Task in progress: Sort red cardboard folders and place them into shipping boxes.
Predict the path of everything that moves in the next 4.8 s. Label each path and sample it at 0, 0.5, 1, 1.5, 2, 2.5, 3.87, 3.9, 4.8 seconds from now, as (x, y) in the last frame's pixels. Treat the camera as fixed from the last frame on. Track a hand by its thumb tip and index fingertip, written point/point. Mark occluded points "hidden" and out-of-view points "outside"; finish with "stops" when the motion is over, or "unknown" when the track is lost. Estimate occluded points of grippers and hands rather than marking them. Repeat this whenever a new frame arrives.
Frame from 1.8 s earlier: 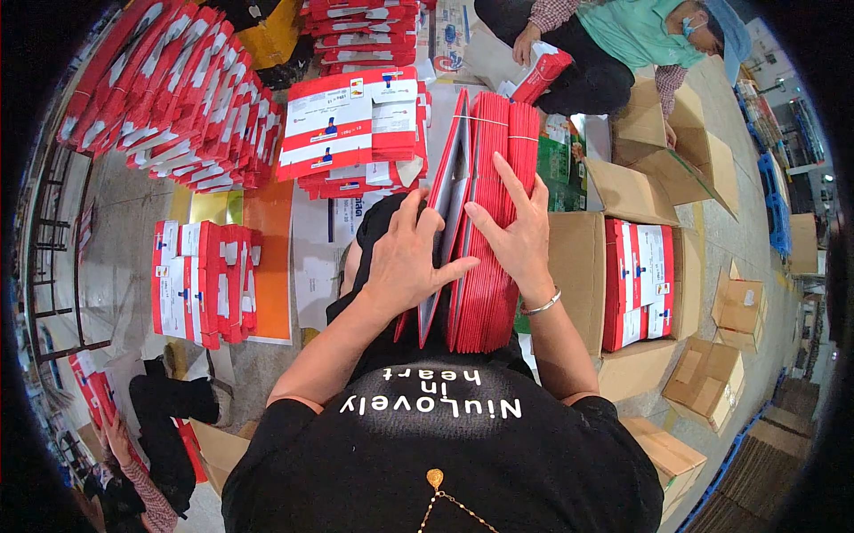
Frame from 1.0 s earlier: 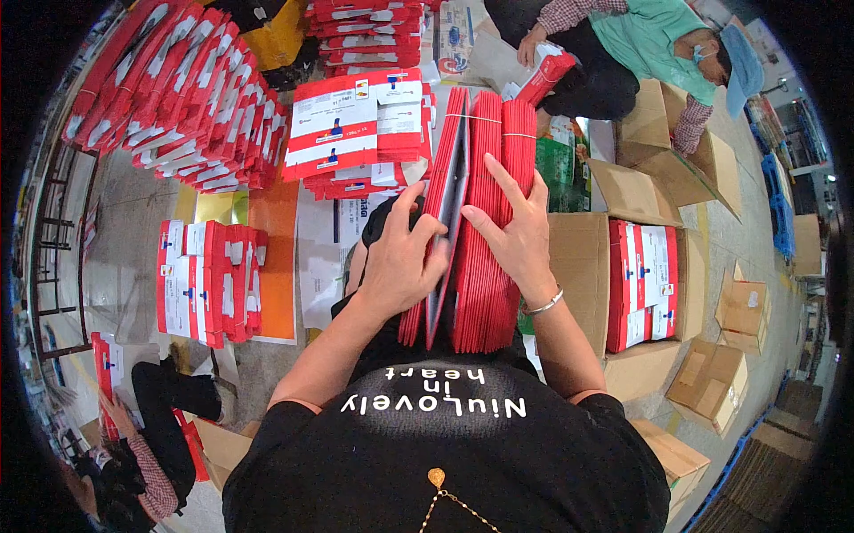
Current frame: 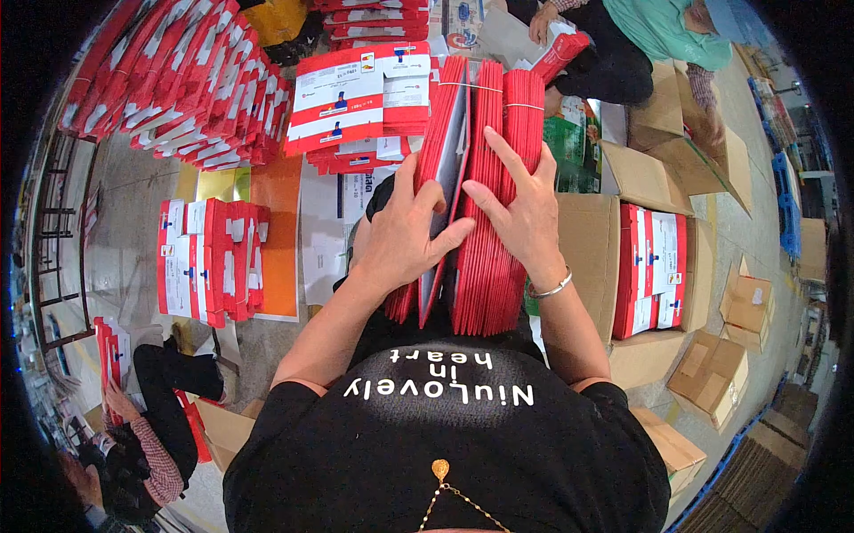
banded bundle of red cardboard folders: (448, 197) (448, 197) (447, 194) (446, 194) (445, 194) (443, 194) (433, 199) (432, 197) (402, 194)
banded bundle of red cardboard folders: (518, 200) (518, 198) (515, 198) (513, 198) (512, 199) (508, 198) (508, 204) (509, 202) (490, 194)
left hand: (459, 223)/(436, 205) (451, 220)/(437, 198) (465, 224)/(433, 205) (439, 219)/(432, 193) (449, 204)/(436, 188) (447, 207)/(439, 190) (436, 210)/(432, 185) (432, 210)/(431, 184) (416, 102)/(385, 56)
right hand: (474, 186)/(496, 131) (479, 184)/(493, 133) (476, 182)/(491, 134) (475, 180)/(492, 133) (479, 178)/(490, 133) (479, 177)/(490, 136) (481, 192)/(493, 138) (483, 193)/(496, 137) (468, 161)/(500, 100)

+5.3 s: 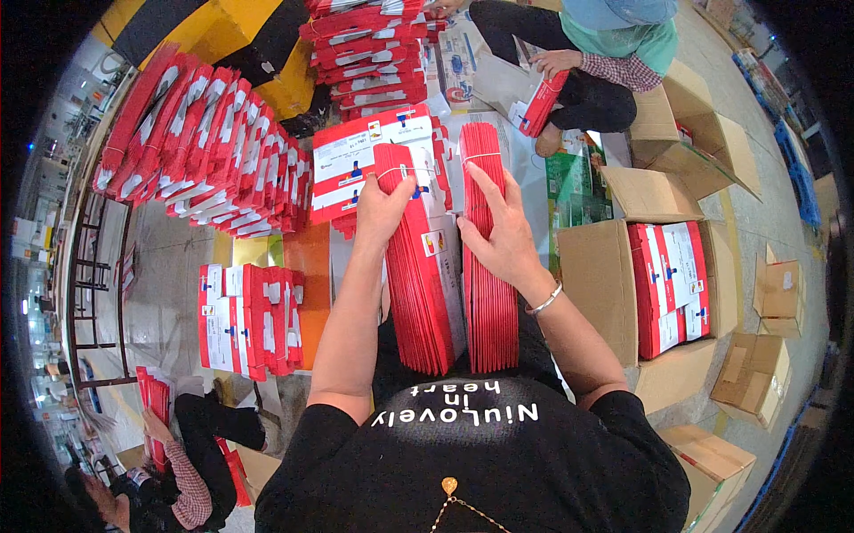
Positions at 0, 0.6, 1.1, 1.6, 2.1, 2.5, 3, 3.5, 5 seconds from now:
banded bundle of red cardboard folders: (490, 248) (514, 249) (514, 249) (505, 246) (496, 247) (487, 245) (483, 245) (480, 247) (469, 245)
left hand: (408, 180)/(396, 175) (414, 199)/(395, 180) (419, 203)/(391, 177) (429, 214)/(429, 178) (478, 255)/(443, 225) (443, 246)/(431, 214) (469, 260)/(433, 234) (454, 259)/(437, 232) (453, 256)/(436, 234)
right hand: (465, 222)/(476, 165) (429, 219)/(415, 170) (440, 224)/(426, 177) (494, 191)/(517, 142) (476, 226)/(508, 167) (470, 227)/(504, 163) (468, 229)/(494, 168) (474, 226)/(483, 176) (460, 229)/(463, 181)

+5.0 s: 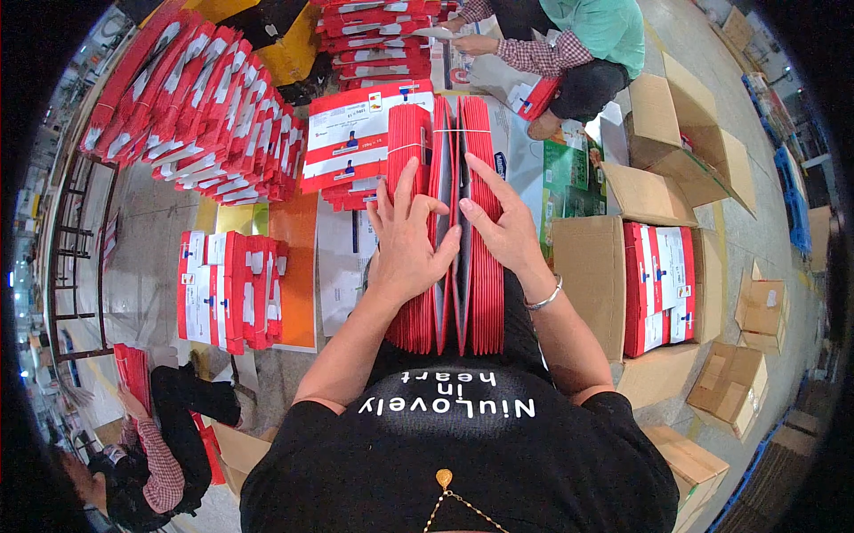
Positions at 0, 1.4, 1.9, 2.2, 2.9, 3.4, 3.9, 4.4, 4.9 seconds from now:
banded bundle of red cardboard folders: (407, 227) (398, 226) (398, 226) (396, 226) (392, 226) (392, 226) (394, 225) (381, 222) (379, 219)
banded bundle of red cardboard folders: (468, 224) (456, 225) (456, 224) (450, 224) (444, 224) (438, 224) (440, 223) (418, 227) (416, 227)
left hand: (452, 233)/(436, 209) (452, 232)/(438, 216) (455, 232)/(438, 213) (463, 235)/(443, 216) (463, 236)/(442, 217) (451, 234)/(441, 218) (445, 244)/(443, 193) (411, 241)/(412, 180) (416, 229)/(411, 177)
right hand: (463, 205)/(471, 156) (459, 209)/(477, 153) (463, 205)/(478, 153) (459, 209)/(475, 154) (458, 212)/(475, 160) (454, 218)/(462, 165) (467, 212)/(472, 163) (442, 157)/(440, 126) (421, 143)/(428, 136)

